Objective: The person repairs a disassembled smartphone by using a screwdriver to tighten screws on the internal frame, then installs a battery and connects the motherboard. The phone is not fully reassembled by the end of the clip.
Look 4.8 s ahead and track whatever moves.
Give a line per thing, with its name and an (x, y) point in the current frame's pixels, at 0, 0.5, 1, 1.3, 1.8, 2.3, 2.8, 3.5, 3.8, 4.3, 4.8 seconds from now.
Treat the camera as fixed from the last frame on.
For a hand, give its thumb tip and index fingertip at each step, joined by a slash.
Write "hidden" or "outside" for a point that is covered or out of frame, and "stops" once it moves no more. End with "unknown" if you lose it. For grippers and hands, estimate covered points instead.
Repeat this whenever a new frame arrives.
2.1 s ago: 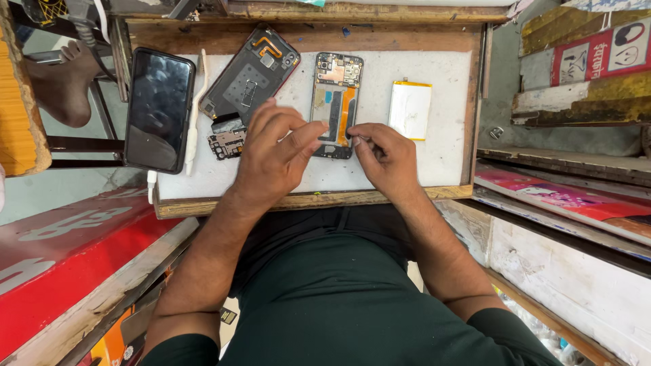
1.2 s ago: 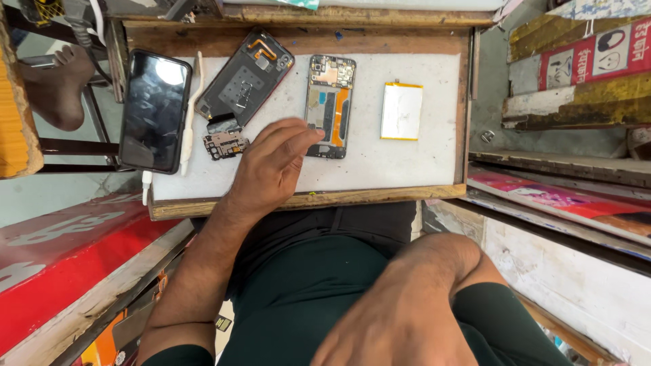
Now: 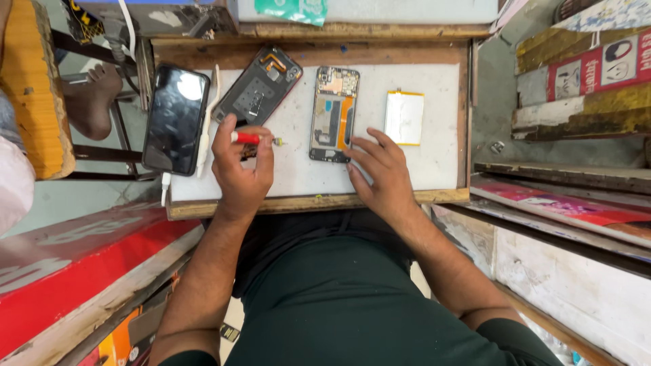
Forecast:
red-handled screwdriver: (251, 138) (273, 140) (272, 140) (297, 145) (316, 149) (317, 152) (329, 163) (334, 171) (334, 169) (313, 159) (333, 153)
left hand: (266, 138)/(233, 117) (286, 140)/(259, 117) (285, 142)/(259, 117) (307, 148)/(275, 112) (328, 153)/(298, 117) (331, 157)/(302, 123) (343, 167)/(317, 140) (346, 173)/(331, 151) (344, 173)/(332, 149) (329, 160)/(306, 142) (348, 159)/(332, 134)
right hand: (352, 168)/(347, 152) (360, 163)/(356, 149) (357, 164)/(355, 151) (350, 171)/(349, 155) (345, 178)/(349, 170) (345, 178)/(349, 170) (349, 176)/(353, 171) (349, 179)/(353, 173) (345, 180)/(347, 169) (368, 160)/(361, 148) (374, 160)/(369, 140)

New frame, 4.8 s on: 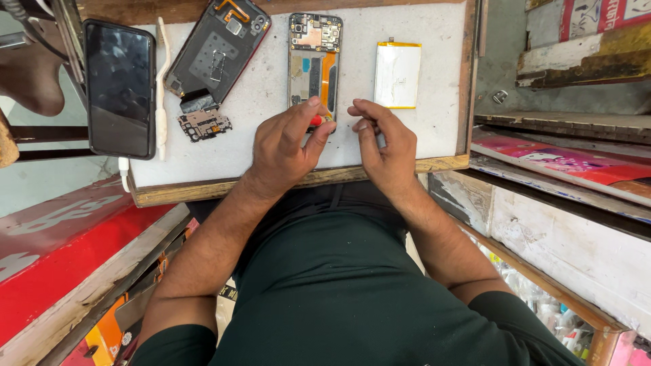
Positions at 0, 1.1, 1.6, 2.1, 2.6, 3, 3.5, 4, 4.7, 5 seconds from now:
red-handled screwdriver: (317, 121) (311, 132) hidden hidden hidden hidden hidden hidden (334, 131) (333, 131)
left hand: (336, 126)/(314, 100) (326, 133)/(313, 116) (329, 134)/(337, 115) (329, 142)/(338, 120) (312, 138)/(347, 122) (312, 137)/(350, 123) (320, 142)/(351, 125) (330, 144)/(355, 131) stops
right hand: (366, 124)/(359, 101) (358, 123)/(349, 110) (357, 124)/(349, 110) (356, 125)/(348, 114) (350, 134)/(344, 114) (327, 139)/(342, 99) (331, 140)/(332, 90) (337, 144)/(331, 95) (339, 137)/(336, 94) (344, 141)/(340, 95)

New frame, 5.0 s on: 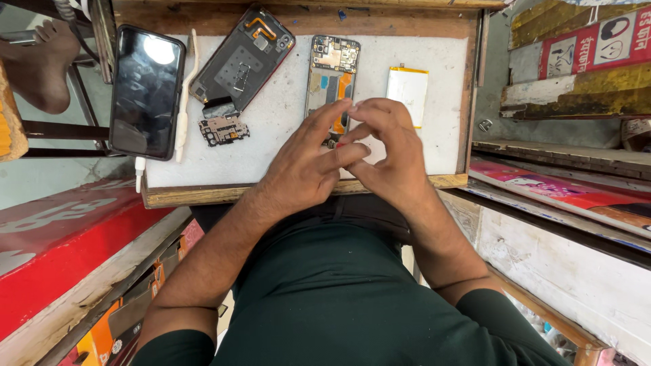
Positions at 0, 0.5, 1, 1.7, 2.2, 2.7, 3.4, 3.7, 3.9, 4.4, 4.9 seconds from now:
red-handled screwdriver: (341, 145) hidden hidden hidden hidden (242, 118) (244, 112) (245, 114) (253, 112) (302, 110) (293, 113)
left hand: (334, 161)/(359, 148) (335, 161)/(360, 145) (332, 160)/(355, 144) (333, 160)/(358, 143) (330, 155)/(355, 140) (259, 132)/(207, 96) (260, 120)/(217, 88) (263, 120)/(215, 91) (275, 120)/(217, 89) (321, 118)/(274, 74) (310, 120)/(261, 85)
right hand: (351, 156)/(354, 112) (349, 149)/(350, 121) (340, 142)/(353, 120) (344, 152)/(337, 134) (334, 147)/(336, 132) (364, 128)/(360, 117) (375, 122)/(369, 115) (365, 124)/(361, 116) (355, 130)/(353, 120) (336, 148)/(341, 134) (345, 141)/(346, 132)

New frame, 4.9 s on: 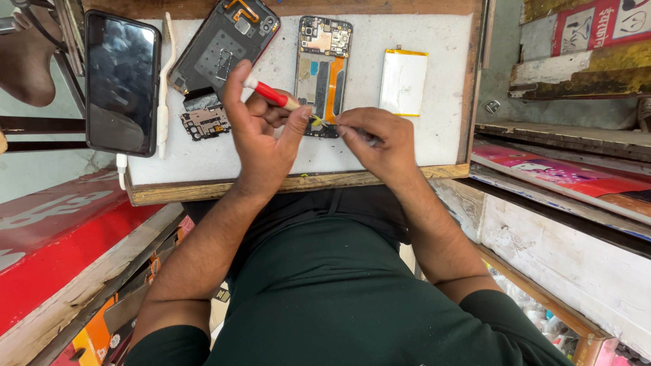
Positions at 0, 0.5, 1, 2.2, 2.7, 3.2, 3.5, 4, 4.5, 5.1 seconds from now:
red-handled screwdriver: (284, 102) (266, 108) (316, 122) (328, 122) (334, 126) (338, 123) (340, 121) (344, 118) hidden hidden
left hand: (303, 109)/(248, 72) (290, 115)/(227, 81) (334, 130)/(297, 95) (338, 125)/(319, 103) (344, 129)/(332, 109) (357, 126)/(386, 112) (348, 126)/(378, 111) (344, 119)/(367, 92) (354, 124)/(376, 104) (353, 122)/(373, 102)
right hand: (341, 130)/(341, 121) (343, 131)/(347, 125) (342, 136)/(346, 130) (371, 115)/(369, 88) (373, 113)/(373, 88) (375, 109)/(376, 86) (373, 111)/(373, 86) (369, 109)/(364, 83) stops

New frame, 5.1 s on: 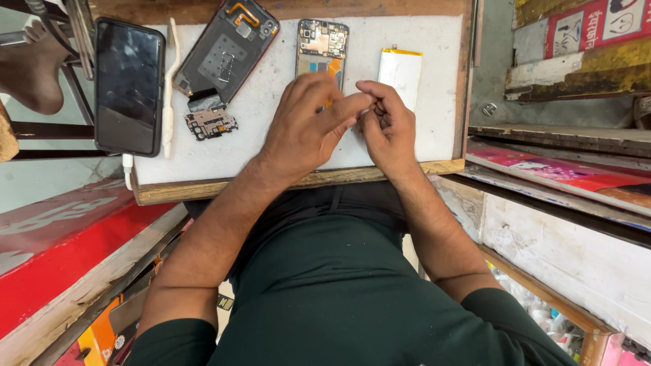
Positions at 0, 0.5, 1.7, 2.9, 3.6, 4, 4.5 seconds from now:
red-handled screwdriver: hidden hidden (356, 124) (256, 80) (261, 90) stops
open phone frame with orange flex cable: (321, 68) (321, 68) (321, 68) (321, 68) (318, 77) (319, 76) (315, 82)
left hand: (350, 120)/(369, 99) (349, 118)/(372, 102) (355, 134)/(387, 124) (272, 107)/(267, 81) (174, 91)/(167, 78) (275, 124)/(267, 93) (317, 112)/(314, 89)
right hand: (367, 109)/(361, 84) (367, 107)/(362, 83) (360, 112)/(357, 84) (357, 108)/(349, 90) (329, 137)/(321, 125) (338, 130)/(352, 121) (334, 116)/(342, 93)

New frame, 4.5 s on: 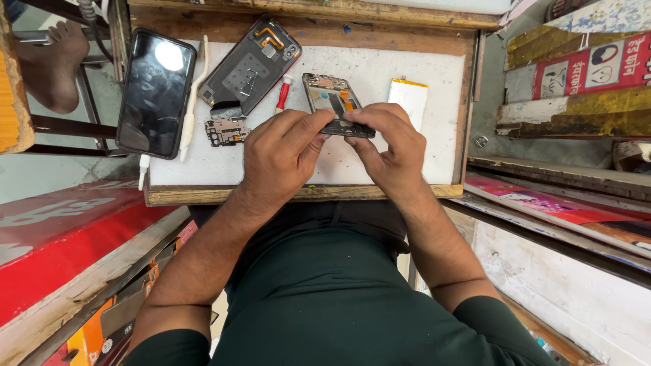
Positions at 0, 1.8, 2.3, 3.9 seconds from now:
open phone frame with orange flex cable: (336, 104) (345, 84) (333, 88) (335, 87)
right hand: (344, 136)/(354, 115) (345, 83)/(347, 69) (343, 101)/(342, 90) (346, 99)/(346, 86)

